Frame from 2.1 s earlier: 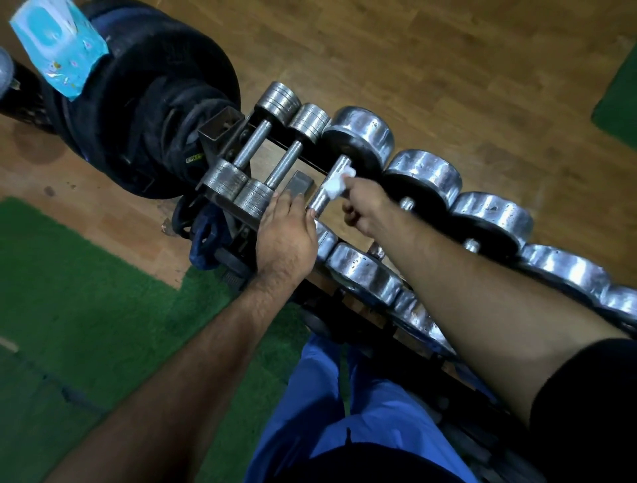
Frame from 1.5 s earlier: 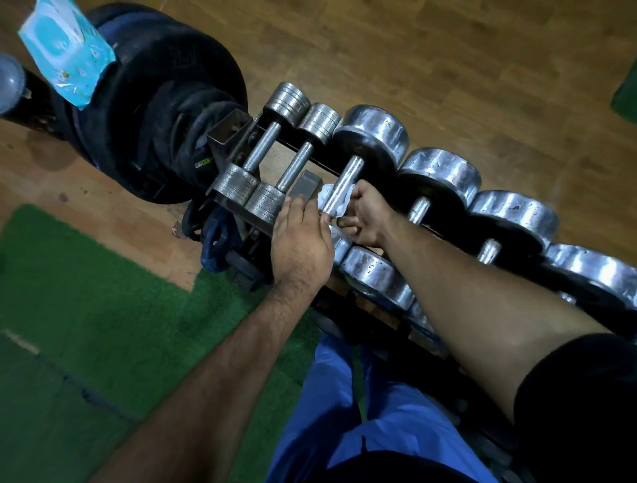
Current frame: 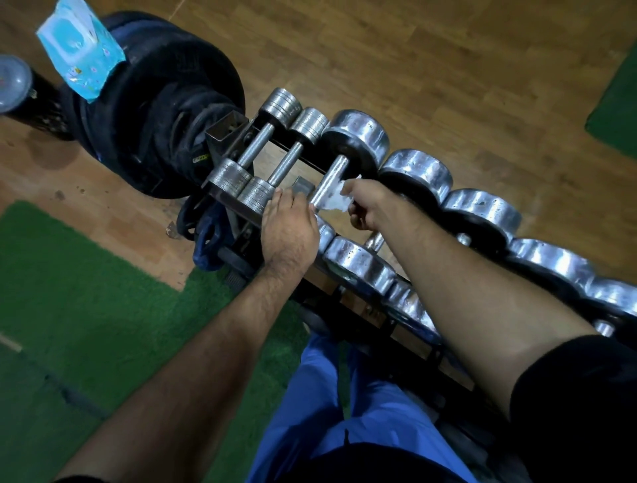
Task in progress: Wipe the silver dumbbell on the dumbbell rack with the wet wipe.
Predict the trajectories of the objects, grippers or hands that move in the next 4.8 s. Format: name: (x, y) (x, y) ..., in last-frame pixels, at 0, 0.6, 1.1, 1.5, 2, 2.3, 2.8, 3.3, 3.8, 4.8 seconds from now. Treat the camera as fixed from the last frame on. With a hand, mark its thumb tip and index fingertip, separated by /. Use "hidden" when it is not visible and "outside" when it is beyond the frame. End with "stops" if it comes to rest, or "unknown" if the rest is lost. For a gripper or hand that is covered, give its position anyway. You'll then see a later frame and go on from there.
white wet wipe: (337, 197) (376, 237) (374, 240) (373, 241) (398, 208) (384, 221) (391, 207) (388, 214) (370, 237) (382, 226)
left hand: (308, 207)/(299, 192) (361, 259)/(352, 260) (365, 261)/(348, 238) (369, 254)/(349, 236) (372, 252)/(354, 232) stops
right hand: (342, 198)/(344, 197) (386, 242)/(365, 227) (395, 251)/(362, 228) (403, 249)/(365, 230) (407, 247)/(379, 217) (403, 241)/(377, 213) (420, 219)/(388, 200) (399, 222)/(380, 205) (379, 255)/(357, 243) (394, 216)/(389, 231)

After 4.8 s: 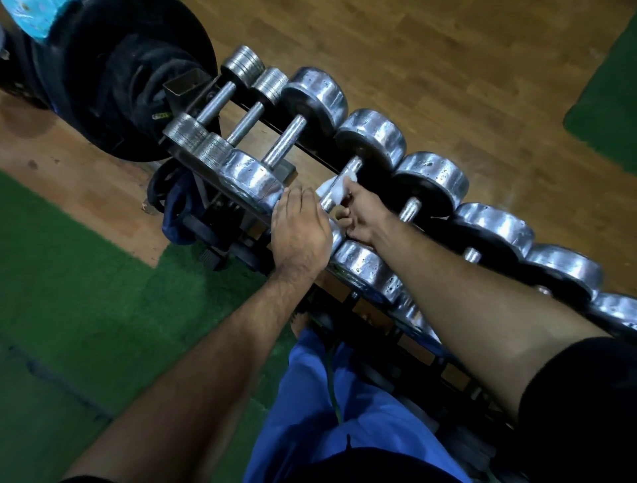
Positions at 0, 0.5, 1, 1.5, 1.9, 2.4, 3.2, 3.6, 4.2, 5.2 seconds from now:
white wet wipe: (334, 188) (343, 175) (343, 177) (352, 172) (331, 189) (356, 206) (379, 246) (412, 211) (417, 199) (416, 205)
left hand: (315, 207)/(306, 193) (315, 208)/(305, 192) (315, 207)/(306, 193) (316, 208)/(306, 194) (316, 206)/(308, 195) (322, 225)/(315, 202) (373, 261)/(359, 237) (376, 258)/(361, 237) (380, 254)/(372, 255) (381, 252)/(370, 252)
right hand: (346, 179)/(340, 193) (353, 171)/(342, 174) (344, 183)/(348, 184) (350, 171)/(344, 172) (328, 192)/(336, 193) (365, 209)/(365, 212) (413, 256)/(374, 232) (416, 247)/(383, 222) (423, 231)/(403, 211) (405, 260)/(381, 240)

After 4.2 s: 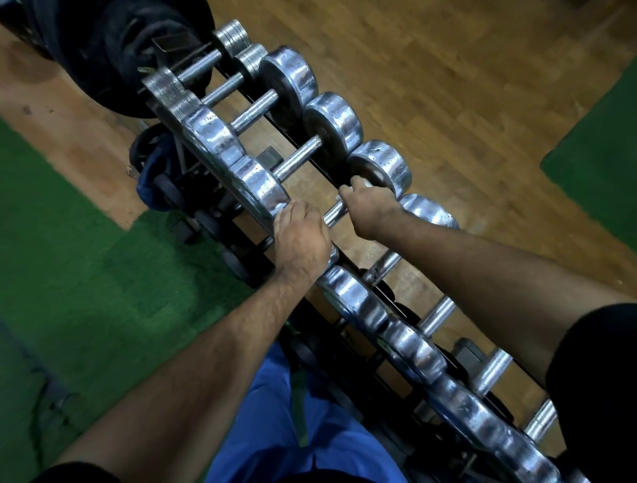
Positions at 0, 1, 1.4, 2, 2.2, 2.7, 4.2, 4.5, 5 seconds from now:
white wet wipe: (364, 182) (362, 187) (361, 189) (368, 206) (362, 193) (334, 213) hidden hidden (354, 199)
right hand: (366, 213)/(351, 192) (345, 237)/(326, 215) (352, 221)/(335, 197) (375, 212)/(366, 205) (357, 196)/(352, 197) (344, 194)/(343, 207) (340, 192)/(339, 187) (350, 214)/(342, 214) (341, 210)/(343, 205)

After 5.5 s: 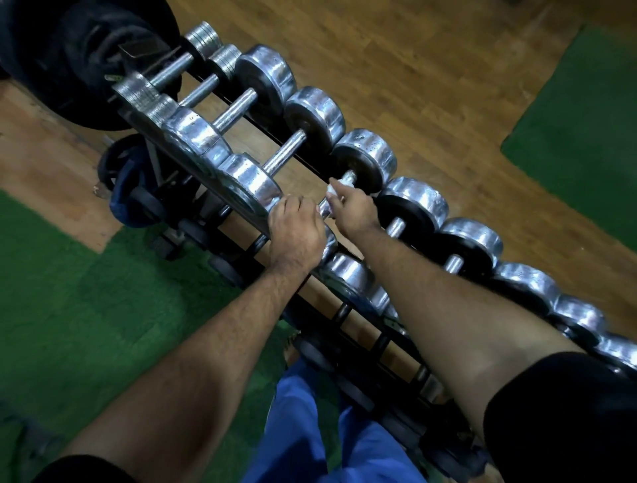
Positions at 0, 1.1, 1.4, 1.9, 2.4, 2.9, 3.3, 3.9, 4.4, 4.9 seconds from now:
white wet wipe: (335, 189) (372, 233) (373, 242) (377, 243) (382, 240) (386, 237) (384, 238) (381, 240) (393, 242) (390, 239)
left hand: (312, 211)/(310, 216) (363, 266)/(362, 253) (370, 272)/(367, 270) (370, 270)/(367, 268) (369, 272)/(366, 270) (371, 271)/(369, 271) (372, 270)/(368, 271) (370, 274)/(366, 274) (371, 266)/(367, 274) (373, 266)/(367, 270)
right hand: (330, 193)/(332, 180) (366, 236)/(365, 227) (383, 262)/(371, 244) (387, 262)/(374, 238) (378, 271)/(355, 257) (389, 242)/(379, 231) (373, 265)/(366, 254) (395, 254)/(378, 238) (405, 244)/(403, 228) (399, 232)/(389, 243)

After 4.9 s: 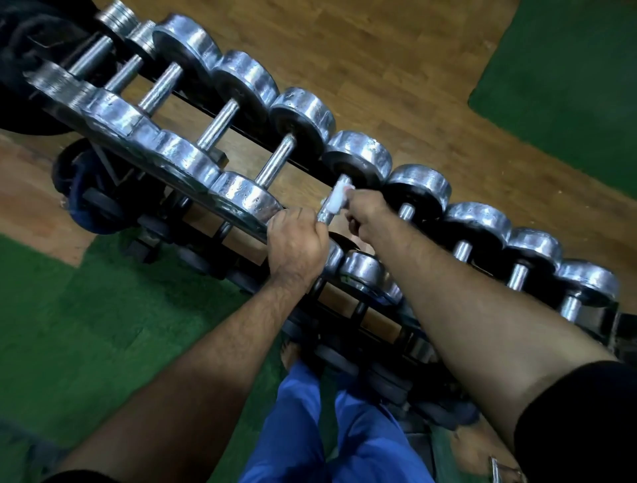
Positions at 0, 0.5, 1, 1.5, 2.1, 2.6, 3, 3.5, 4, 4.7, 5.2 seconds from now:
white wet wipe: (337, 196) (326, 206) (329, 207) (323, 214) (368, 211) (383, 246) (391, 231) (391, 234) (393, 231) (395, 226) (428, 239)
left hand: (315, 223)/(313, 229) (310, 222)/(309, 227) (316, 216)/(314, 225) (309, 217)/(310, 223) (339, 229)/(334, 223) (377, 267)/(363, 251) (381, 264)/(366, 252) (388, 258)/(379, 254) (387, 259)/(381, 257) (388, 260)/(382, 256) (387, 249)/(382, 247)
right hand: (346, 188)/(337, 200) (334, 199)/(333, 208) (338, 196)/(343, 199) (320, 204)/(320, 215) (370, 206)/(367, 210) (399, 268)/(369, 252) (394, 231)/(383, 222) (401, 234)/(383, 226) (402, 226)/(397, 224) (406, 231)/(389, 226) (431, 243)/(423, 236)

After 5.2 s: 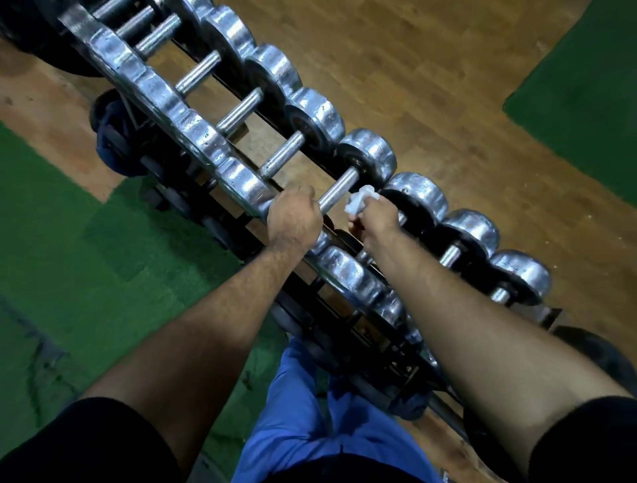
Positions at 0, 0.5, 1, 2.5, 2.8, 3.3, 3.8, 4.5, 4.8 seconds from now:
white wet wipe: (360, 200) (327, 197) (321, 213) (378, 238) (379, 237) (381, 234) (383, 231) (397, 223) (382, 236)
left hand: (310, 198)/(311, 198) (308, 199)/(310, 198) (303, 205)/(301, 196) (350, 254)/(346, 249) (352, 251)/(351, 258) (356, 251)/(351, 255) (364, 249)/(360, 256) (358, 243)/(356, 245) (356, 245)/(356, 247)
right hand: (363, 205)/(355, 197) (332, 185)/(326, 200) (322, 197)/(328, 205) (384, 262)/(357, 240) (371, 257)/(357, 246) (368, 257)/(358, 241) (384, 226)/(386, 223) (396, 236)/(393, 221) (391, 224)/(383, 230)

